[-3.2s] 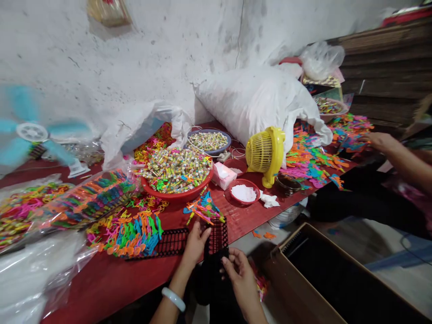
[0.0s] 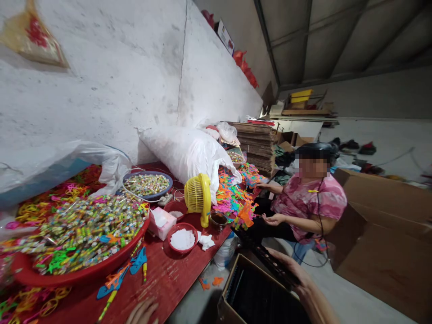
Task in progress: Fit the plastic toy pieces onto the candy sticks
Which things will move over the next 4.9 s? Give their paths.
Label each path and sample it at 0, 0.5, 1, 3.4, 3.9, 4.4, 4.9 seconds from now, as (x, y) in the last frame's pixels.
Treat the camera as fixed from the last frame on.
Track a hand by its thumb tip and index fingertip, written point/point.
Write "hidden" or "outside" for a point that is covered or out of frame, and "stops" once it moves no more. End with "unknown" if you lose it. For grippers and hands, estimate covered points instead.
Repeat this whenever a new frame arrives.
black rack with a small cluster of toys: (260, 250) (253, 255) (234, 286) outside outside outside (157, 305)
right hand: (270, 252)/(261, 251) (263, 260)/(256, 257) (252, 288)/(244, 285) unknown

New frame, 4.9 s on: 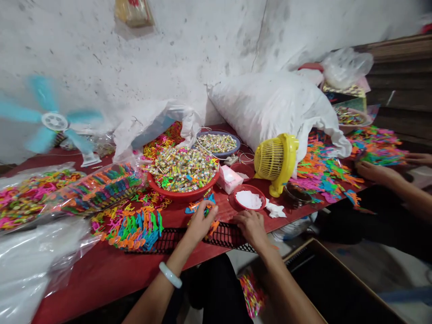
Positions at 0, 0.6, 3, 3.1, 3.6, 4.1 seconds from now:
left hand: (217, 209)/(216, 209) (212, 205)/(216, 208) (203, 208)/(208, 204) (210, 210)/(210, 204) (212, 210)/(213, 209) unknown
right hand: (236, 221)/(233, 220) (210, 236)/(214, 233) (209, 238)/(207, 234) (207, 245)/(204, 235) (215, 242)/(216, 229) (211, 245)/(212, 229)

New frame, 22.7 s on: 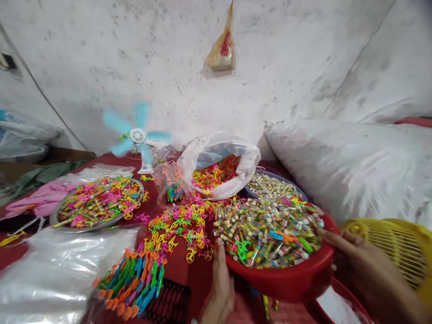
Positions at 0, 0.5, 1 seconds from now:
red basin of candy sticks: (275, 245) (265, 231) (259, 229)
right hand: (311, 234)/(327, 240) (284, 196)/(294, 200) (268, 181)/(276, 185)

